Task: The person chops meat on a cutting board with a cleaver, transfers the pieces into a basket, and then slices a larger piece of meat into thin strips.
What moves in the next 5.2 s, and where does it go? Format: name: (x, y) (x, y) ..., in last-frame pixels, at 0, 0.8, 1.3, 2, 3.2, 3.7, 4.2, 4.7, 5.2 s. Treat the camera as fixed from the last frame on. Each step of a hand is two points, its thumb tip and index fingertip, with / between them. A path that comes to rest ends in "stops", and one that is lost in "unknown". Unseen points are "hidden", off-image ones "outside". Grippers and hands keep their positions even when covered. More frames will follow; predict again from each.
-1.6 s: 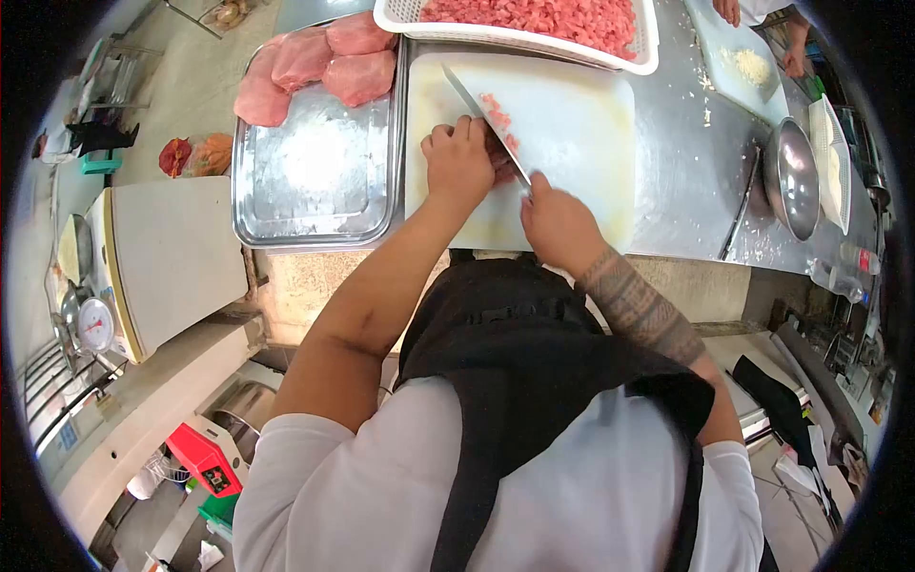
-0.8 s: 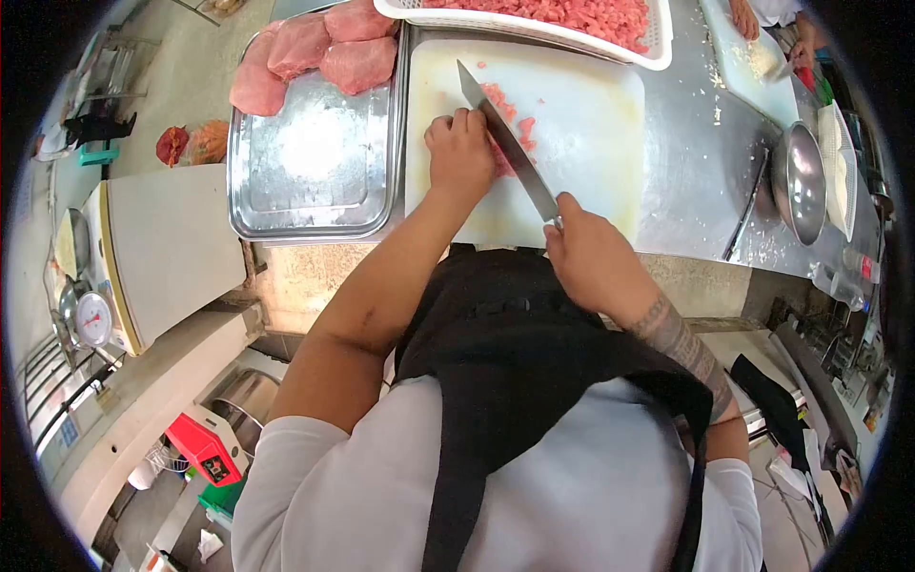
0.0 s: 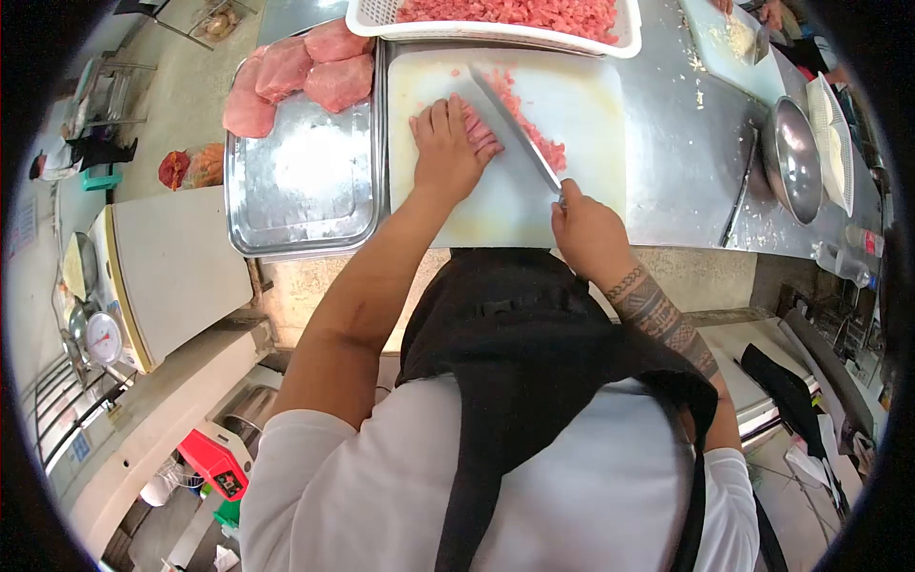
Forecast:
steel cleaver with wooden handle: (518, 130) (490, 129) (481, 128) (472, 123) (447, 113) (460, 132) (466, 143) (460, 145) (452, 142)
left hand: (497, 151)/(456, 100) (470, 126)/(452, 110) (462, 126)/(451, 111) (444, 129)/(442, 111) (438, 130)/(435, 115) (434, 132)/(434, 116) (429, 138)/(430, 119) (424, 137)/(423, 124) (422, 137)/(421, 125)
right hand: (557, 209)/(564, 194) (546, 204)/(555, 193) (539, 200)/(547, 180) (531, 190)/(537, 178) (503, 177)/(511, 165) (520, 203)/(527, 191) (529, 214)/(537, 200) (525, 215)/(535, 201) (516, 213)/(526, 198)

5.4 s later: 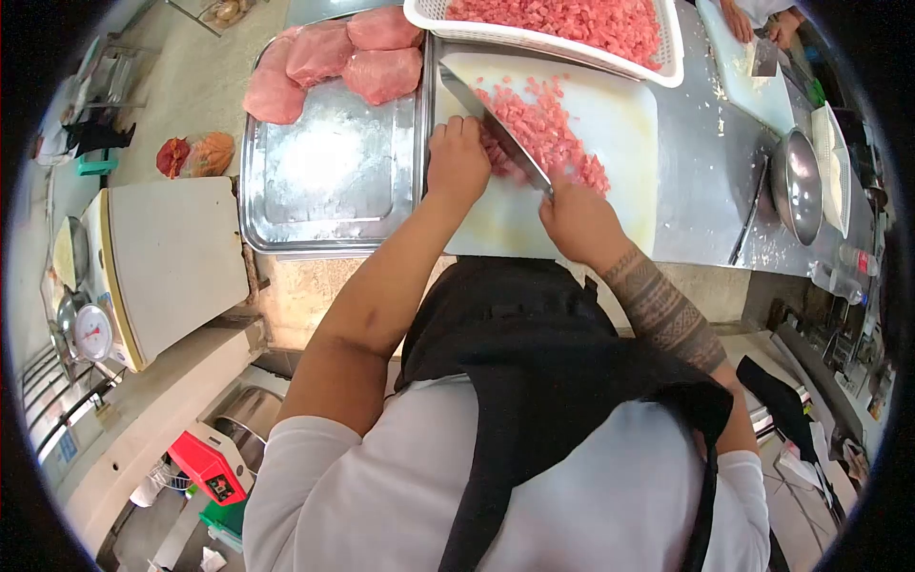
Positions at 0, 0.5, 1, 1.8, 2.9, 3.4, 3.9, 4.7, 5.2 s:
steel cleaver with wooden handle: (499, 130) (513, 145) (480, 110) (483, 127) (478, 125) (480, 116) (550, 139) (654, 164) (594, 154)
batch of chopped raw meat: (538, 137) (539, 141) (539, 137) (537, 142) (540, 144) (545, 140) (571, 145) (569, 145) (566, 167)
left hand: (476, 140)/(476, 131) (472, 141)/(475, 120) (468, 138)/(470, 126) (464, 142)/(469, 130) (471, 172)/(471, 166) (469, 169)/(466, 166) (529, 193)/(550, 164) (538, 91)/(518, 60) (483, 137)/(465, 114)
right hand: (549, 200)/(557, 188) (564, 227)/(571, 212) (522, 181)/(534, 170) (510, 208)/(524, 198) (497, 202)/(510, 198) (499, 191)/(512, 183) (601, 220)/(616, 215) (690, 240)/(694, 221) (634, 216)/(635, 203)

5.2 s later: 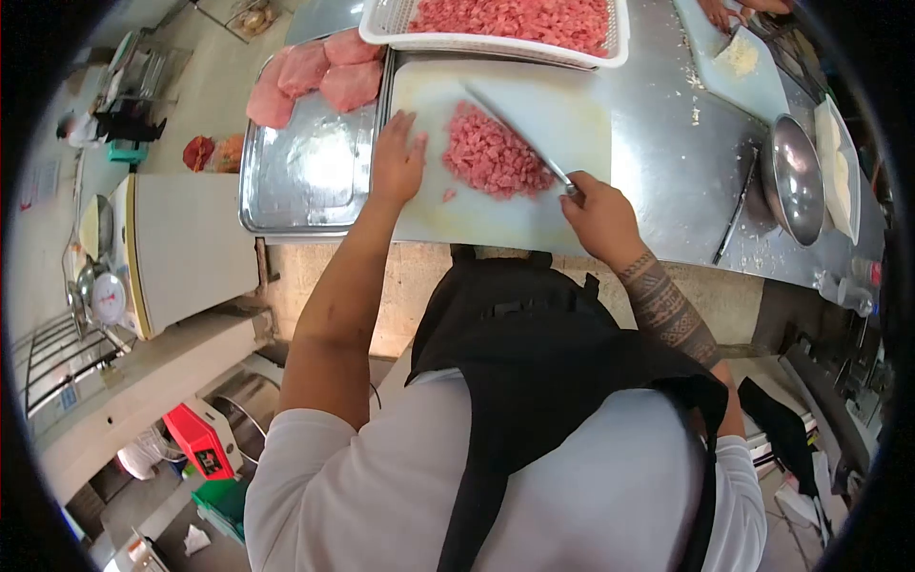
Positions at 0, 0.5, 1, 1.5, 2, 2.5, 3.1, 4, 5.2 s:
steel cleaver with wooden handle: (522, 140) (587, 166) (501, 140) (536, 8) (613, 201) (505, 146) (582, 127) (411, 126) (388, 106)
batch of chopped raw meat: (493, 154) (508, 161) (491, 147) (530, 13) hidden hidden hidden hidden hidden
left hand: (422, 134)/(412, 116) (536, 202)/(487, 134) (532, 185)/(497, 133) (577, 54)/outside (459, 57)/(450, 30) (507, 170)/(475, 123) outside (253, 128)/(247, 127) (263, 94)/(277, 97)
right hand: (567, 199)/(571, 188) (605, 224)/(601, 224) (521, 224)/(526, 232) (555, 96)/(560, 109) (607, 266)/(607, 273) (530, 205)/(534, 206) (620, 217)/(617, 207) (438, 188)/(443, 169) (393, 163)/(409, 153)

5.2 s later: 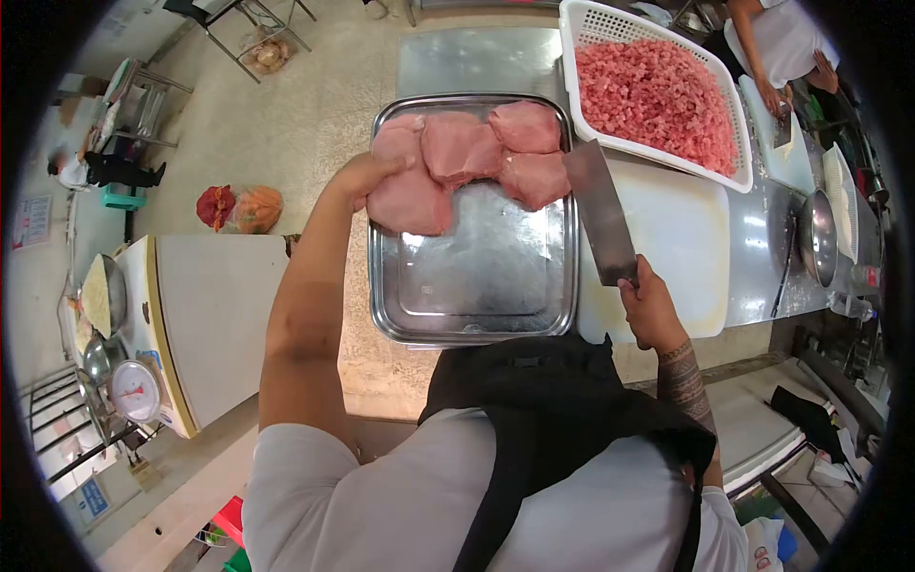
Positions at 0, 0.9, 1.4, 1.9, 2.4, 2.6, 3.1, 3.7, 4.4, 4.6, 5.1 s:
steel cleaver with wooden handle: (602, 214) (657, 253) (704, 272) (701, 278) (688, 256) (695, 265) stops
large slab of raw pink meat: (406, 180) (384, 222) (609, 281) (660, 291) (660, 291) (660, 291) (660, 291) (660, 291) (656, 292) (662, 289) (661, 284)
left hand: (410, 158)/(409, 161) (383, 209)/(374, 189) (616, 271)/(593, 247) (639, 308)/(628, 273) (693, 280)/(710, 257) (682, 276)/(701, 253) (682, 280)/(709, 259) (682, 282)/(709, 260) (651, 312)/(646, 276) (664, 300)/(651, 273) (651, 269)/(651, 245)
right hand: (623, 282)/(628, 270) (670, 318)/(673, 302) (709, 331)/(717, 311) (714, 335)/(716, 315) (706, 317)/(709, 299) (741, 362)/(744, 352) unknown

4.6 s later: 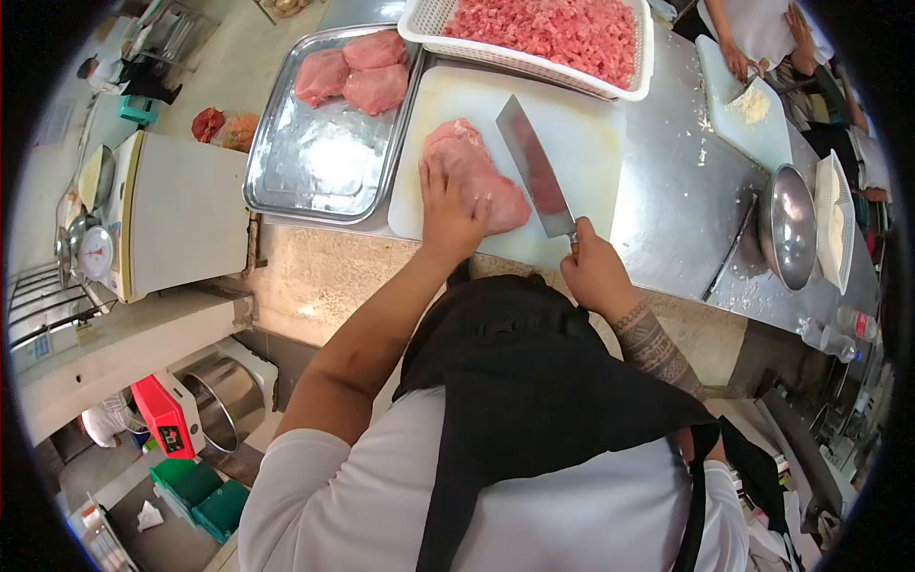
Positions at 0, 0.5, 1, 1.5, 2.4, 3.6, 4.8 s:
steel cleaver with wooden handle: (536, 169) (523, 164) (471, 128) (510, 178) (468, 129) (474, 137) (505, 191)
left hand: (486, 199)/(459, 159) (469, 161)/(471, 137) (469, 163)/(470, 138) (468, 157)/(468, 137) (466, 159)/(464, 130) (466, 158)/(465, 139) (458, 144)/(455, 132)
right hand: (573, 254)/(577, 234) (569, 252)/(574, 239) (518, 199)/(520, 186) (569, 273)/(572, 257) (517, 201)/(517, 187) (529, 208)/(530, 191) (555, 274)/(557, 257)

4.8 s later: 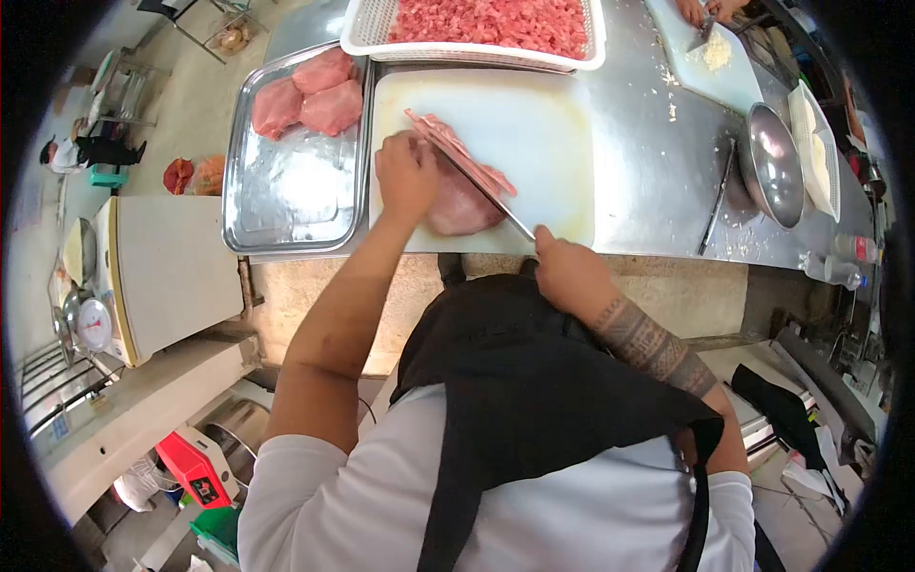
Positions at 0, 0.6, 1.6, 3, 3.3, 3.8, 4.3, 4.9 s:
steel cleaver with wooden handle: (479, 186) (576, 218) (573, 181) (543, 155) (488, 153) (447, 130) (475, 165) (477, 165)
left hand: (423, 148)/(418, 137) (429, 114)/(415, 98) (424, 176)/(397, 151) (442, 166)/(429, 145) (443, 159)/(437, 136) (444, 160)/(436, 131) (445, 157)/(435, 133) (438, 155)/(433, 135)
right hand: (545, 260)/(545, 243) (621, 310)/(626, 297) (593, 279)/(602, 259) (590, 248)/(596, 231) (554, 241)/(559, 221) (511, 201)/(512, 177) (541, 240)/(543, 221) (539, 244)/(542, 229)

